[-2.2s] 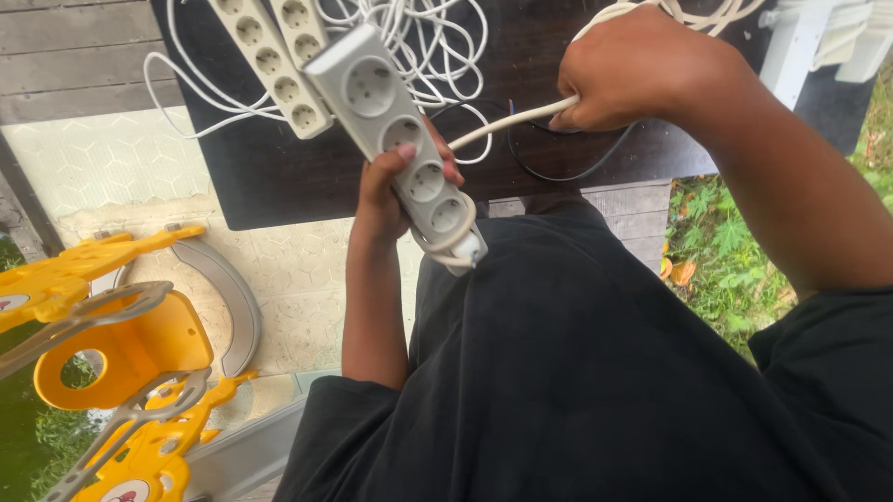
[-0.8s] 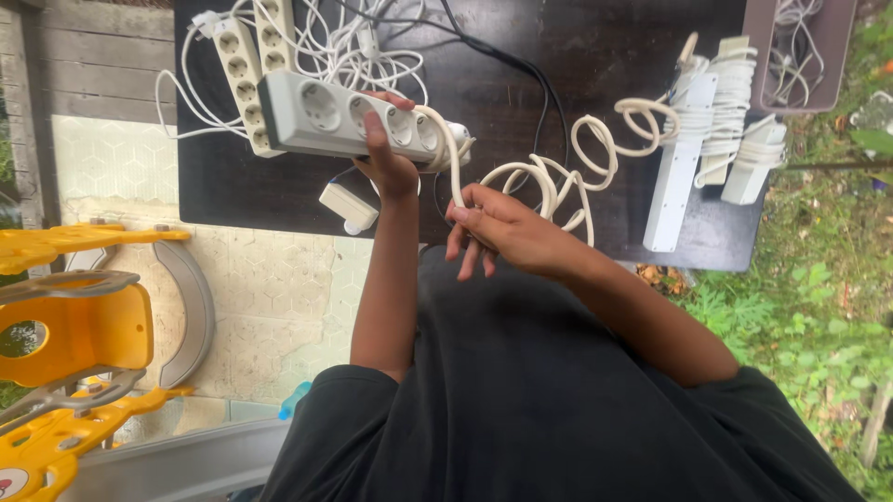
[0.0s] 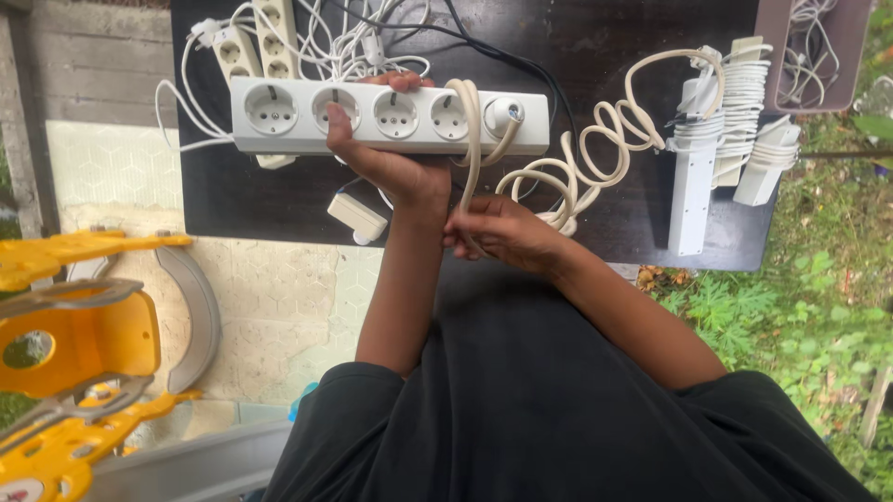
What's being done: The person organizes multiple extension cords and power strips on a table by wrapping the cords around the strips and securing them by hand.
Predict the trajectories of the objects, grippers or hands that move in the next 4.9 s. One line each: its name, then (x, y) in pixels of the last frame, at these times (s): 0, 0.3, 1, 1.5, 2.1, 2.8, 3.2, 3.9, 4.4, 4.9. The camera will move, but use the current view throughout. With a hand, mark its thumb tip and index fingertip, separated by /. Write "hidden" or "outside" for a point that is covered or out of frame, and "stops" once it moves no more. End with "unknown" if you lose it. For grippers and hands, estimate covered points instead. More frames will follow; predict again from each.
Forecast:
large white power strip with beige cord: (392, 119) (384, 115) (369, 117) (375, 113) (389, 135) (446, 134) (451, 161) (460, 180) (409, 150) (412, 164)
white power strip with red switch: (695, 160) (695, 160) (695, 160) (695, 160) (695, 160) (695, 160) (649, 153) (676, 134) (687, 146) (687, 146)
left hand: (329, 109)/(380, 82) (314, 107)/(372, 81) (284, 112)/(348, 83) (280, 120)/(340, 96) (392, 191)/(366, 59) (467, 179)/(443, 104) (472, 210)/(457, 145) (485, 222)/(464, 155) (450, 197)/(427, 128) (450, 190)/(417, 94)
right hand: (463, 209)/(450, 227) (452, 173)/(441, 201) (432, 168)/(419, 134) (415, 144)/(418, 132) (419, 166)/(412, 136) (544, 187)/(557, 150) (624, 152)/(663, 109) (651, 129)/(689, 94) (473, 244)/(489, 134) (413, 213)/(428, 146)

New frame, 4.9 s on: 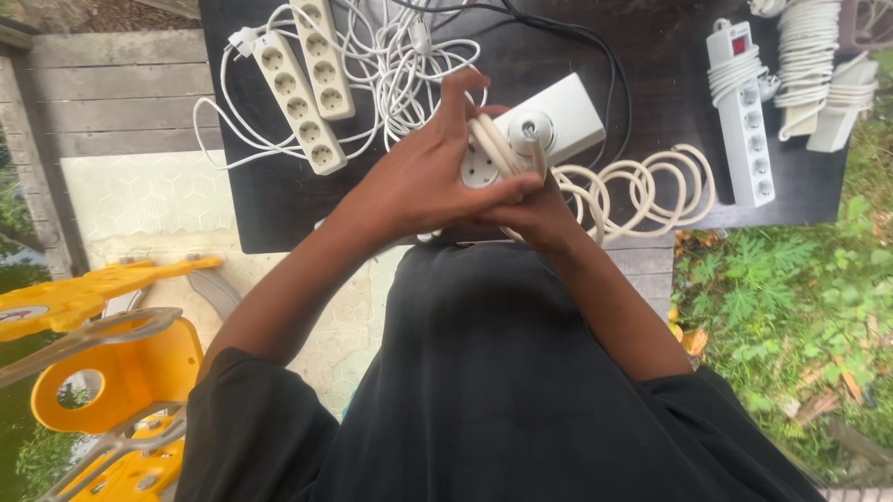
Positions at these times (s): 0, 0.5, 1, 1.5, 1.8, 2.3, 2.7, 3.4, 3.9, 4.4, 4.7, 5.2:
large white power strip with beige cord: (477, 160) (502, 94) (486, 92) (512, 147) (460, 169) (425, 206) (394, 174) (387, 110) (459, 57) (585, 53) (565, 90) (524, 149)
left hand: (536, 185)/(485, 86) (370, 170)/(287, 115) (395, 60)/(433, 37) (434, 84)/(473, 79) (391, 107)/(433, 104) (355, 144)/(399, 144) (370, 146)/(393, 135) (371, 96)/(366, 60) (412, 42)/(423, 5) (509, 32)/(538, 4) (495, 80)/(527, 52) (468, 134)/(496, 111)
right hand: (476, 211)/(482, 139) (496, 144)/(523, 95) (489, 147)/(555, 57) (507, 146)/(506, 119) (490, 152)/(483, 131) (492, 165)/(504, 161) (510, 124)/(531, 119) (499, 178)/(498, 166) (561, 189)/(531, 153) (612, 184)/(590, 193) (584, 178)/(578, 167) (531, 196)/(530, 176)

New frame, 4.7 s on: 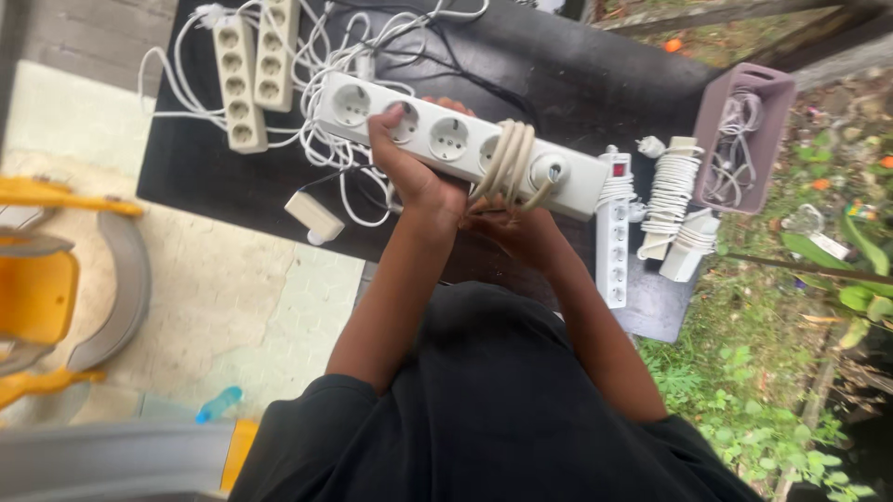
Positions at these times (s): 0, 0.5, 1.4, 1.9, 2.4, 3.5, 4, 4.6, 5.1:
large white power strip with beige cord: (460, 144) (430, 186) (377, 177) (391, 180) (383, 181) (419, 217) (302, 216) outside (218, 173)
left hand: (394, 112)/(430, 102) (369, 151)/(404, 144) (330, 130)/(372, 144) (345, 137)/(365, 142) (359, 182)/(329, 86) (408, 220)/(435, 221) (256, 211)/(359, 190) outside (192, 173)/(243, 168)
right hand: (468, 224)/(471, 215) (434, 233)/(441, 217) (377, 213)/(384, 194) (380, 239)/(383, 223) (397, 242)/(396, 235) (455, 233)/(446, 231) (477, 168)/(483, 147) (649, 166)/(641, 160) (510, 171)/(533, 163)

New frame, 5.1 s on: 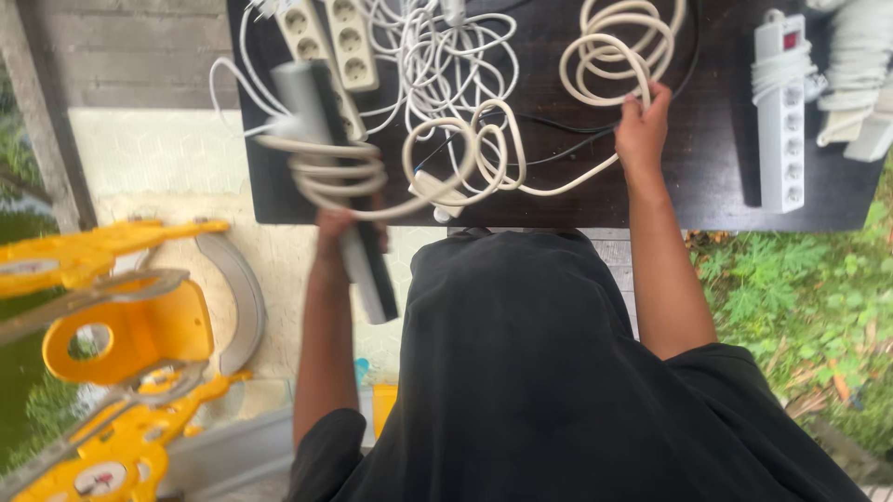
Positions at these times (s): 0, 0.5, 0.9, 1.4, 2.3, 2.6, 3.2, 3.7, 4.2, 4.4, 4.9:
large white power strip with beige cord: (336, 191) (450, 172) (475, 174) (510, 218) (518, 279) (529, 277) (534, 283) (530, 268) (556, 263) (577, 263) (598, 239)
left hand: (342, 206)/(370, 180) (464, 212)/(458, 150) (486, 225)/(480, 145) (503, 275)/(499, 166) (538, 316)/(529, 253) (546, 322)/(538, 238) (547, 309)/(538, 251) (556, 288)/(529, 228) (565, 222)/(561, 225) (575, 194)/(579, 219) (615, 267)/(590, 196)
right hand: (628, 91)/(654, 73) (502, 208)/(500, 165) (506, 193)/(497, 169) (491, 156)/(490, 140) (511, 172)/(548, 168) (492, 207)/(509, 182) (540, 227)/(475, 237) (550, 268)/(580, 225) (596, 259)/(603, 219) (618, 249)/(620, 210) (628, 213)/(617, 198)

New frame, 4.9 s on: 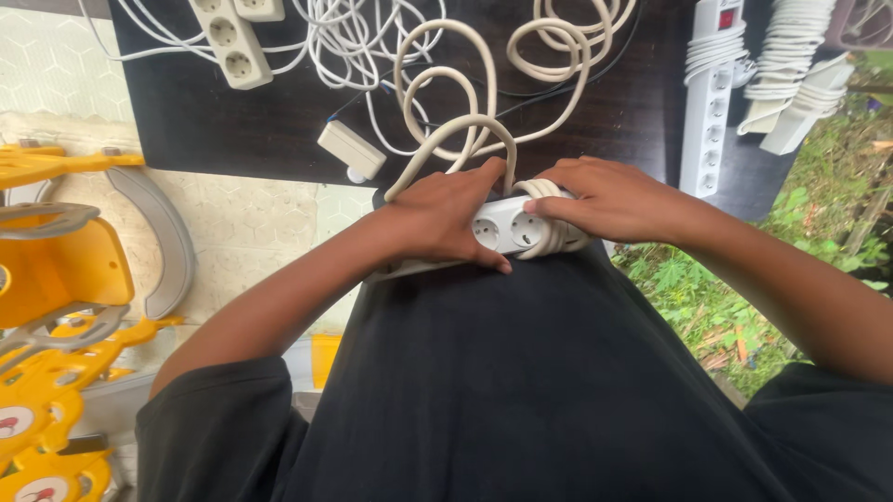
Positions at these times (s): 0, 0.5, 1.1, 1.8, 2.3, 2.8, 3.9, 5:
large white power strip with beige cord: (500, 233) (519, 212) (481, 153) (402, 146) (371, 138) (334, 67) (478, 160) (521, 250)
left hand: (505, 265)/(497, 185) (531, 236)/(535, 175) (507, 160)/(517, 130) (434, 152)/(416, 101) (388, 145)/(371, 91) (342, 60)/(324, 19) (452, 192)/(483, 112) (521, 274)/(515, 181)
right hand: (533, 209)/(533, 191) (523, 136)/(517, 129) (501, 243)/(525, 211) (590, 89)/(620, 73) (547, 68)/(514, 45) (445, 188)/(469, 179) (454, 127)/(450, 117) (509, 158)/(487, 144)

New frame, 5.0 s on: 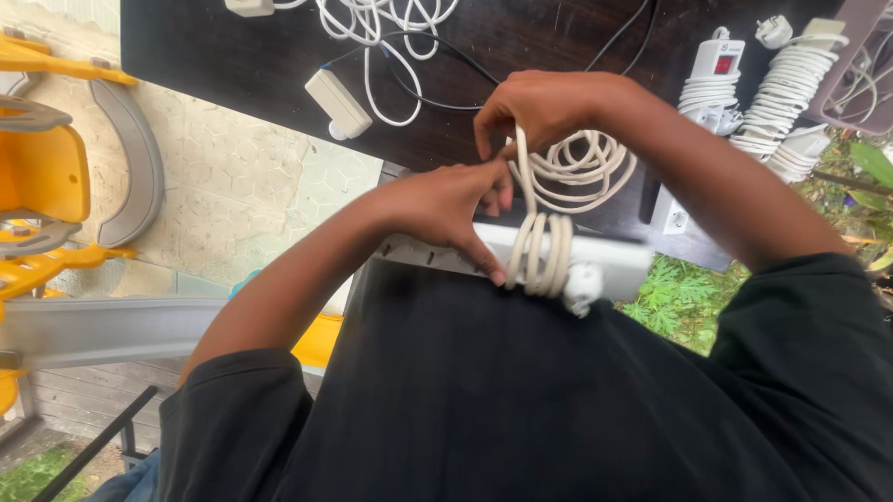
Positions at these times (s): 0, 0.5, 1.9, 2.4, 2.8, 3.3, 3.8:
large white power strip with beige cord: (502, 258) (480, 199) (440, 113) (469, 160) (471, 183) (413, 226) (292, 148)
left hand: (498, 280)/(509, 191) (495, 229)/(496, 161) (442, 120)/(457, 106) (462, 187)/(484, 159) (466, 209)/(497, 180) (412, 251)/(429, 216) (255, 147)/(291, 120)
right hand: (507, 169)/(489, 151) (509, 119)/(519, 121) (477, 169)/(475, 160) (515, 185)/(511, 164) (552, 181)/(554, 114) (691, 59)/(711, 7) (554, 161)/(556, 135)

